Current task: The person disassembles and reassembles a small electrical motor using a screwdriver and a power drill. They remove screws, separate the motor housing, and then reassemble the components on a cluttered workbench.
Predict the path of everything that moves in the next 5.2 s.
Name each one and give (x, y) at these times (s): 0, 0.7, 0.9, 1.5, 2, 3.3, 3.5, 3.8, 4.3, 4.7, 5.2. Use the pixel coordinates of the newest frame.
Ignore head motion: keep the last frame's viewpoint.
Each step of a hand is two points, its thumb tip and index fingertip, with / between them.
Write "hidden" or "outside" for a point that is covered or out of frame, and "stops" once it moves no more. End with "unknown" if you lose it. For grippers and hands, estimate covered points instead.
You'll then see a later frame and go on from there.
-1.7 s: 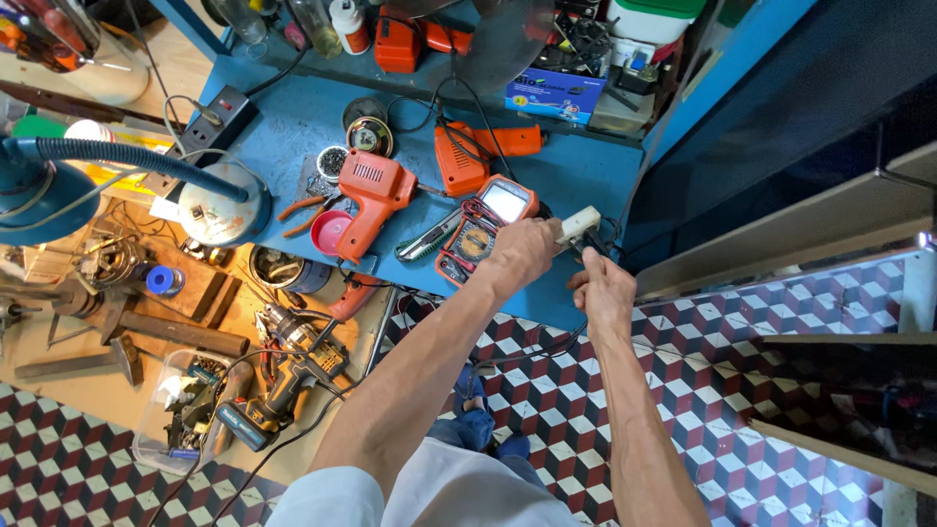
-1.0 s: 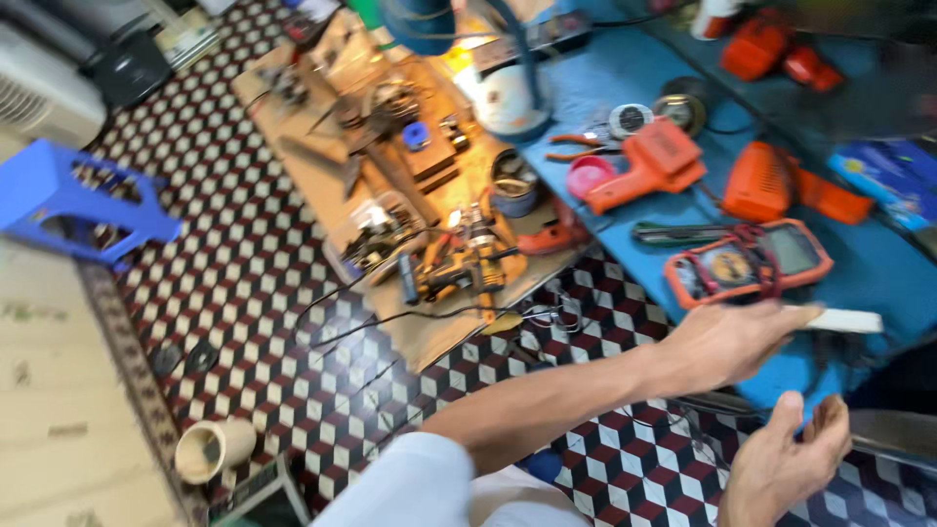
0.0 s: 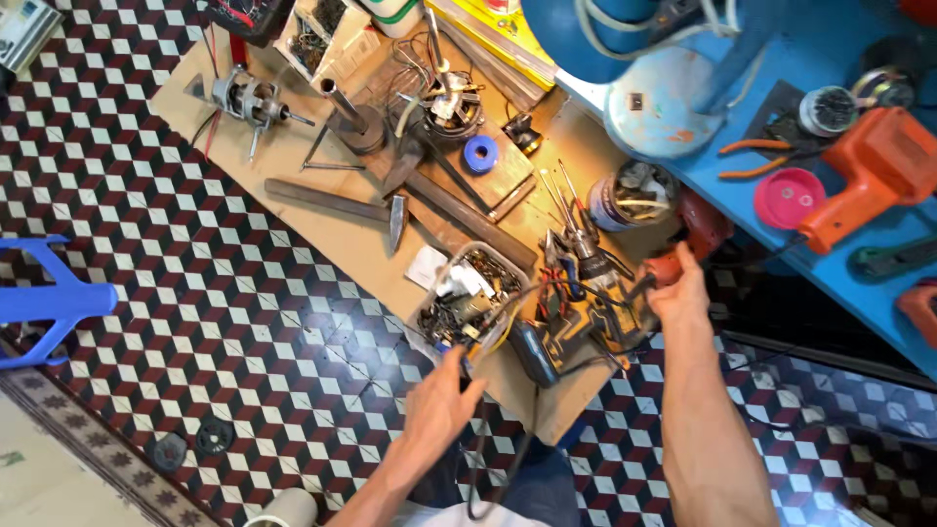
red corded power drill: (694, 237) (678, 351) (728, 438) outside (315, 378) (436, 335) (463, 378) (532, 437) (487, 426) (449, 312) (444, 278)
small metal drill bit: hidden (660, 249) (670, 290) (509, 254) (359, 219) hidden hidden (472, 245) hidden hidden hidden
left hand: (481, 380)/(461, 348) (463, 443)/(474, 419) (492, 505)/(514, 489) (441, 350)/(464, 408) (363, 225)/(354, 264) (464, 183)/(481, 217) (464, 215)/(471, 237) (484, 253)/(491, 264) (466, 272)/(465, 276) (420, 146)/(437, 176) (434, 134)/(441, 153)
right hand: (687, 246)/(673, 255) (690, 411)/(661, 411) (718, 510)/(690, 501) outside (312, 473)/(430, 385) (441, 362)/(472, 358) (474, 401)/(489, 393) (566, 481)/(564, 442) (483, 452)/(510, 436) (433, 347)/(480, 325) (418, 312)/(491, 301)

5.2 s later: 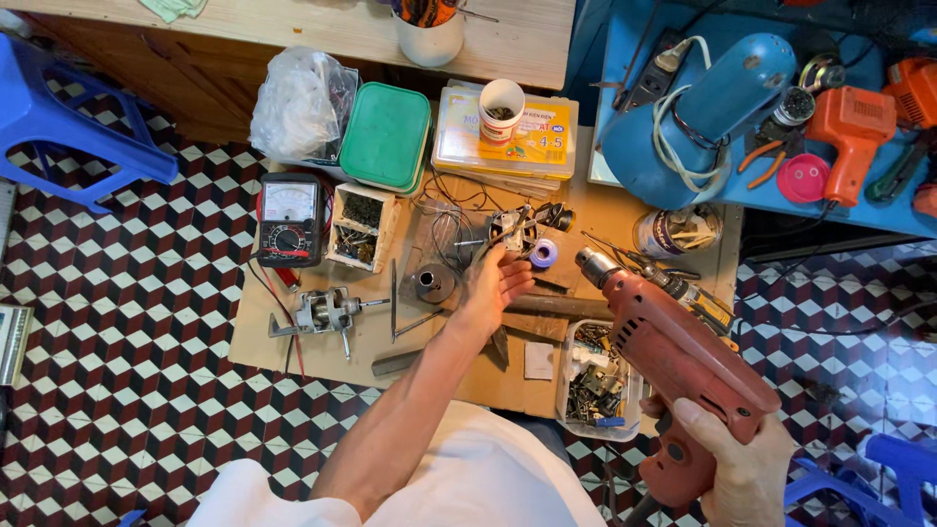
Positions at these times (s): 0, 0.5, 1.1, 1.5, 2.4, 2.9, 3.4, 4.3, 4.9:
red corded power drill: (682, 363) (670, 346) (710, 382) (700, 387) (695, 390) (691, 385) (684, 375) (626, 352) (480, 375)
long steel motor shaft: hidden hidden (534, 252) (548, 257) (582, 264) (591, 247) (581, 244) (503, 231) (368, 219)
left hand: (503, 239)/(512, 249) (522, 236)/(517, 227) (496, 266)/(501, 253) (497, 231)/(508, 239) (548, 224)/(556, 230) (579, 233)/(582, 222) (572, 229)/(572, 228) (488, 222)/(511, 223) (314, 219)/(350, 216)
right hand: (688, 402)/(709, 356) (667, 378)/(683, 351) (730, 403)/(719, 370) (737, 412)/(708, 380) (739, 415)/(703, 389) (736, 410)/(695, 388) (728, 399)/(689, 375) (641, 398)/(642, 349) (513, 456)/(537, 361)

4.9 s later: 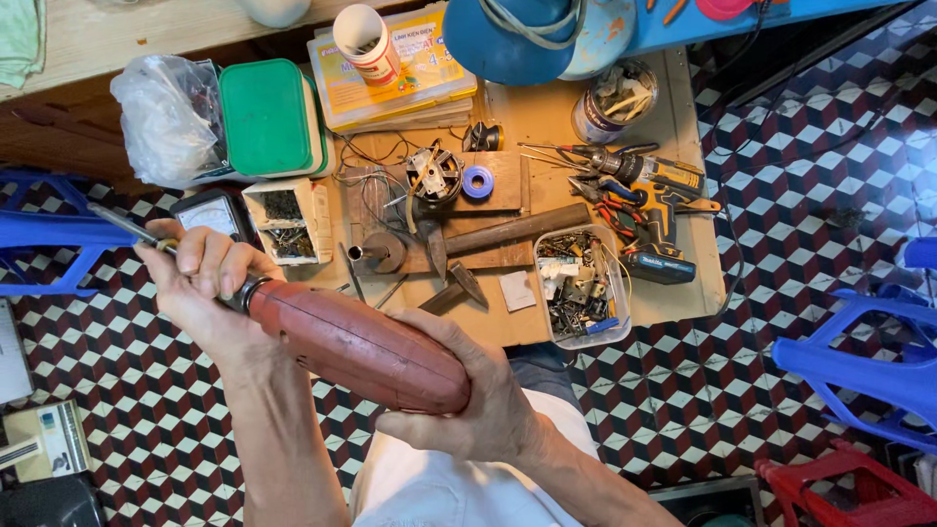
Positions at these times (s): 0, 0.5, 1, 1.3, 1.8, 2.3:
red corded power drill: (363, 348) (342, 345) (310, 323) (311, 320) (357, 299) (356, 295)
long steel motor shaft: (139, 231) (47, 289) (35, 276) (26, 266) (53, 187) (41, 194)
left hand: (131, 248)/(159, 232) (54, 293)/(105, 260) (38, 267)/(91, 239) (133, 250)/(185, 241) (153, 216)/(204, 206) (57, 215)/(136, 203)
right hand: (392, 425)/(399, 316) (377, 378)/(358, 304) (347, 352)/(333, 279) (354, 345)/(342, 271) (423, 303)/(397, 243) (421, 293)/(398, 237)

